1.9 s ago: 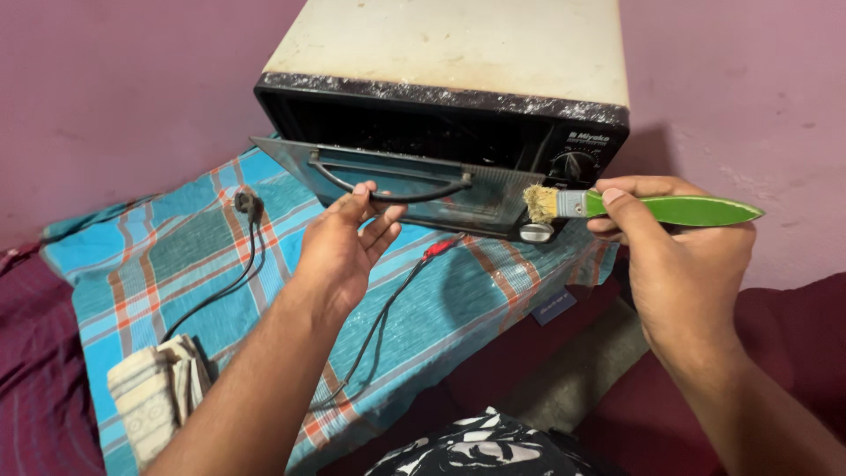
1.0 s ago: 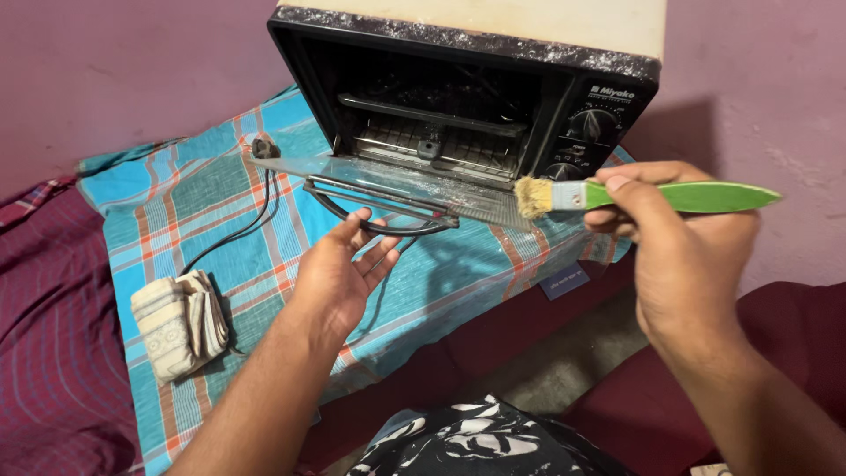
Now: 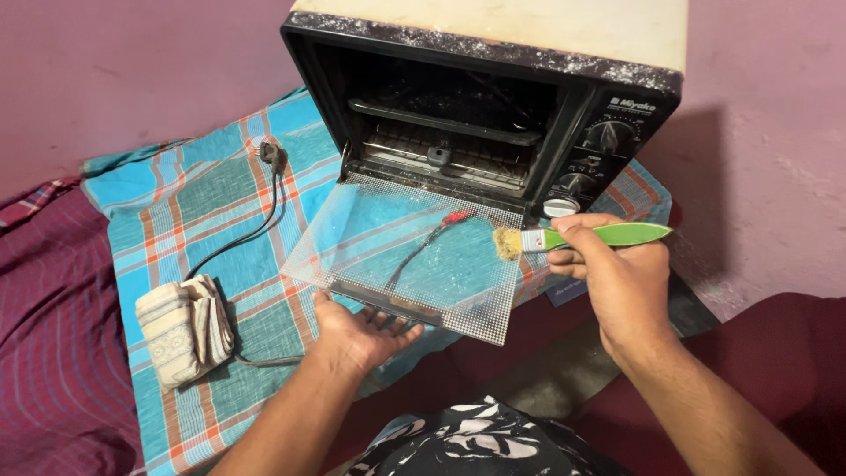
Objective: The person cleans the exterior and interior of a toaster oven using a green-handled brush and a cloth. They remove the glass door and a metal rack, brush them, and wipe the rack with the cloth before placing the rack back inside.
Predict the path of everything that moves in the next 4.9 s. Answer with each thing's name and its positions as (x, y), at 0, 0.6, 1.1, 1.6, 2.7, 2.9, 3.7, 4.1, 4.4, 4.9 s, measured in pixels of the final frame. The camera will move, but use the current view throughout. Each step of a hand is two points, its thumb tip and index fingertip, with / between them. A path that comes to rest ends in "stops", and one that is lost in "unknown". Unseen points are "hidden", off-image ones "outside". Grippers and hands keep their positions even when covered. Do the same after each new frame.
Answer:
green-handled brush: (580, 238) (570, 241) (570, 251) (550, 261) (360, 318) (349, 337) (389, 270) (394, 265) (391, 272) (385, 276)
left hand: (313, 291)/(378, 306) (322, 298)/(378, 314) (365, 295)/(396, 307) (360, 300)/(387, 304) (272, 273)/(300, 278) (271, 275)/(299, 280) (282, 277)/(310, 285) (293, 274)/(321, 284) (301, 271)/(327, 282) (319, 254)/(343, 265)
right hand: (569, 226)/(559, 224) (561, 232)/(549, 230) (552, 248)/(541, 237) (549, 241)/(529, 243) (417, 311)/(407, 302) (404, 327)/(393, 320) (441, 290)/(439, 275) (427, 292)/(448, 261) (417, 311)/(438, 281) (439, 292)/(455, 269)

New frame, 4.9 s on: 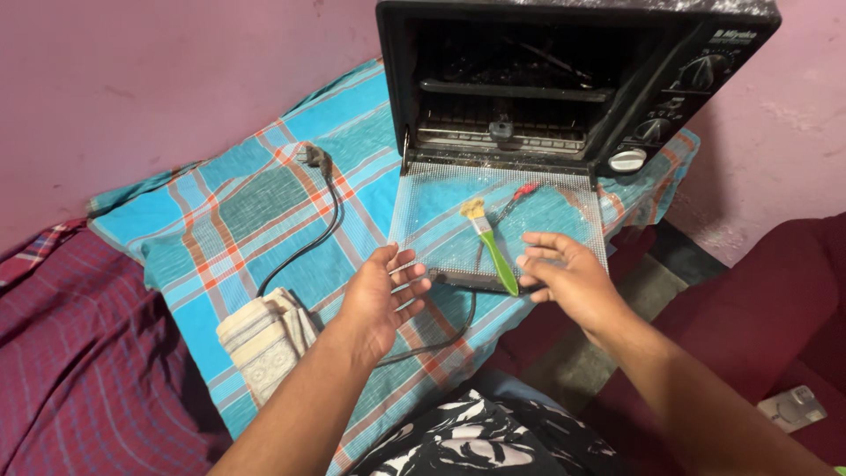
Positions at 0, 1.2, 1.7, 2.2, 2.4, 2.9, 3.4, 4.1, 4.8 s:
left hand: (393, 247)/(414, 255) (406, 147)/(422, 159) (406, 123)/(417, 139) (412, 104)/(409, 124) (412, 103)/(407, 126) (412, 102)/(410, 127) (418, 106)/(409, 130) (418, 104)/(410, 133) (420, 111)/(414, 133)
right hand: (524, 262)/(524, 241) (586, 156)/(574, 162) (589, 136)/(575, 145) (589, 126)/(575, 141) (584, 121)/(572, 139) (587, 113)/(572, 139) (582, 120)/(574, 141) (580, 122)/(573, 140) (578, 127)/(581, 144)

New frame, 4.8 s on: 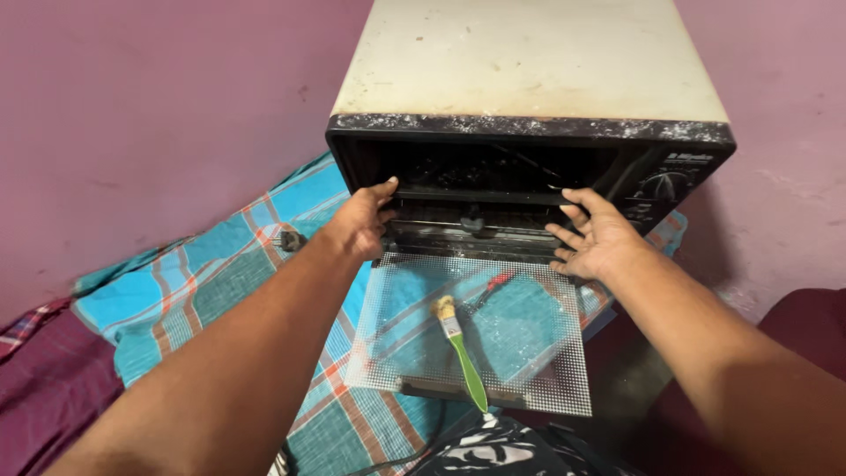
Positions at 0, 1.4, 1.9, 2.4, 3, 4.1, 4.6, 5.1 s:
left hand: (396, 178)/(396, 192) (401, 178)/(373, 204) (401, 180)/(372, 202) (401, 180)/(378, 209) (401, 182)/(372, 205) (453, 179)/(450, 207) (450, 183)/(449, 194) (451, 181)/(459, 195)
right hand: (560, 192)/(564, 209) (556, 181)/(554, 210) (553, 184)/(556, 208) (551, 196)/(552, 214) (551, 196)/(552, 215) (539, 139)/(543, 165) (540, 134)/(542, 155) (541, 135)/(545, 146)

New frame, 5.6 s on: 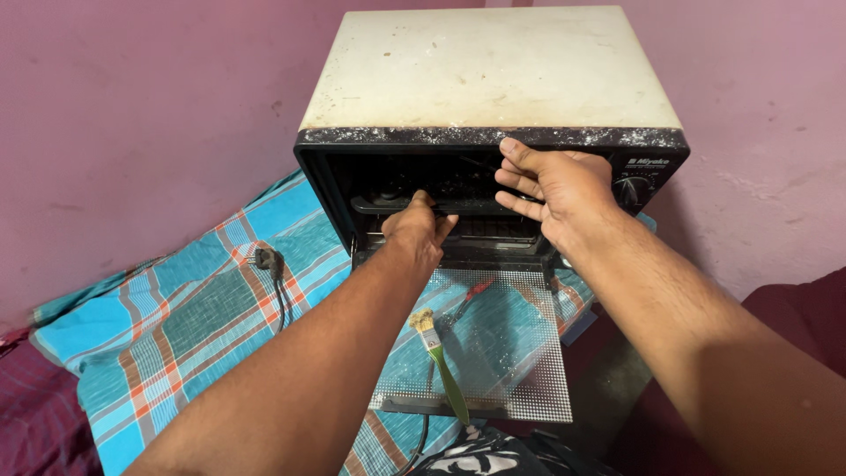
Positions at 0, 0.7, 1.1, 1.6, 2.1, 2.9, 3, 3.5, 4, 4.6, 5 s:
black baking tray: (449, 185) (450, 184) (451, 183) (461, 184) (461, 184) (460, 188) (462, 189) (459, 190) (462, 190) (462, 222) (459, 225)
left hand: (425, 190)/(438, 202) (425, 190)/(439, 203) (429, 189)/(439, 201) (407, 188)/(350, 200) (450, 151)/(315, 75) (453, 155)/(310, 105) (452, 154)/(310, 104) (447, 153)/(304, 105) (448, 156)/(307, 107) (449, 139)/(303, 92) (446, 143)/(303, 91)
right hand: (508, 145)/(514, 157) (509, 143)/(513, 156) (511, 144)/(514, 154) (508, 151)/(499, 199) (488, 178)/(472, 216) (484, 195)/(467, 199) (483, 193)/(465, 197) (474, 192)/(460, 193) (477, 192)/(460, 195) (473, 262)/(468, 270) (469, 259)/(460, 266)

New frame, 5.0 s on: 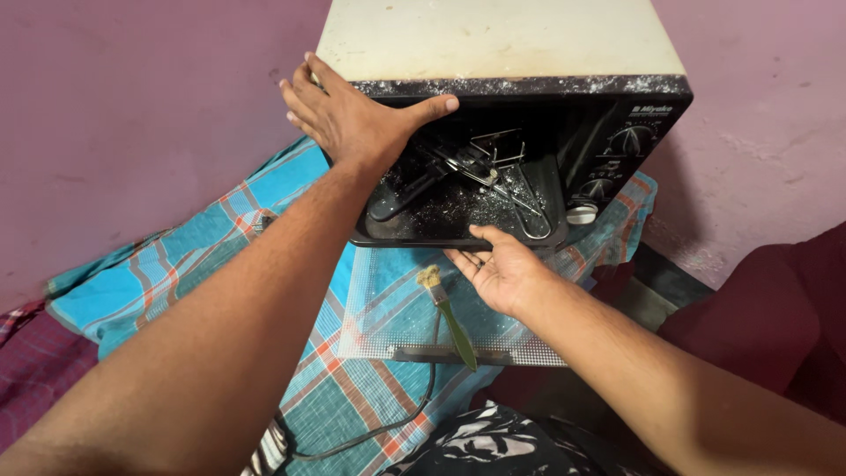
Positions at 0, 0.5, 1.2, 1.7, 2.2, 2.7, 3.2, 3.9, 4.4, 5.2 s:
black baking tray: (464, 189) (457, 192) (451, 191) (454, 187) (453, 174) stops
metal wire rack lifter: (513, 180) (513, 180) (513, 180) (513, 180) (513, 180) (513, 180) (497, 167) (501, 169) (432, 220) (324, 331)
left hand: (450, 105)/(307, 56) (352, 174)/(295, 170) (350, 250)/(358, 251) (357, 238)/(362, 240) (357, 200)/(357, 209) (351, 235)/(358, 236) (374, 246)/(383, 250) (387, 243)/(397, 249) (401, 234)/(414, 238) (369, 300)/(385, 273)
right hand: (474, 226)/(464, 233) (477, 226)/(466, 238) (509, 229)/(503, 240) (524, 221)/(518, 234) (523, 189)/(518, 209) (530, 182)/(560, 173) (516, 189)/(533, 195) (514, 198)/(527, 216) (463, 238)/(480, 246) (382, 321)/(399, 322)

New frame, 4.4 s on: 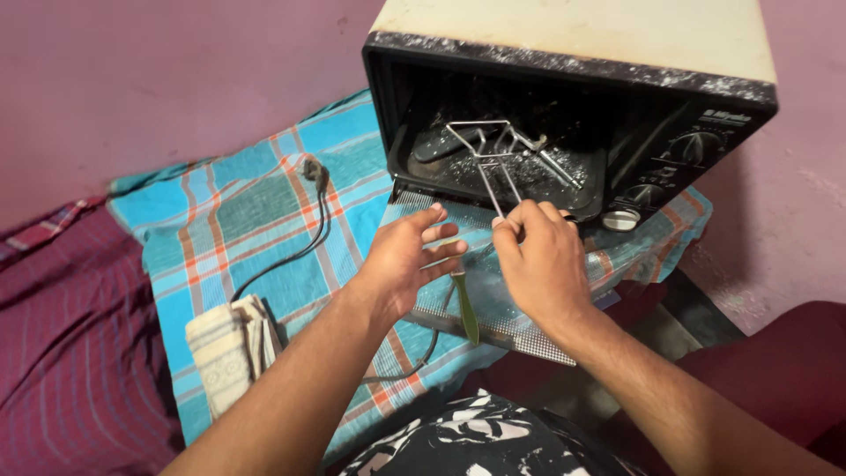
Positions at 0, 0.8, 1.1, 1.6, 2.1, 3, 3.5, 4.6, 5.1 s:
green-handled brush: (463, 294) (463, 294) (463, 294) (463, 294) (492, 267) (388, 321) (349, 318) (307, 311) (255, 345)
metal wire rack lifter: (493, 169) (361, 267) (308, 284) (274, 322) (287, 345) (260, 334) (292, 321) (266, 312) (260, 290)
left hand: (437, 208)/(448, 216) (396, 264)/(414, 243) (375, 283)/(392, 258) (333, 299)/(358, 298) (327, 317)/(354, 320) (338, 287)/(372, 279) (292, 252)/(373, 257) (241, 256)/(328, 232) (247, 238)/(345, 236)
right hand: (498, 222)/(513, 234) (405, 287)/(420, 291) (383, 306)/(394, 294) (439, 289)/(462, 270) (514, 263)/(534, 247) (454, 293)/(468, 275) (432, 270)/(439, 250) (395, 253)/(396, 235) (376, 288)/(375, 266)

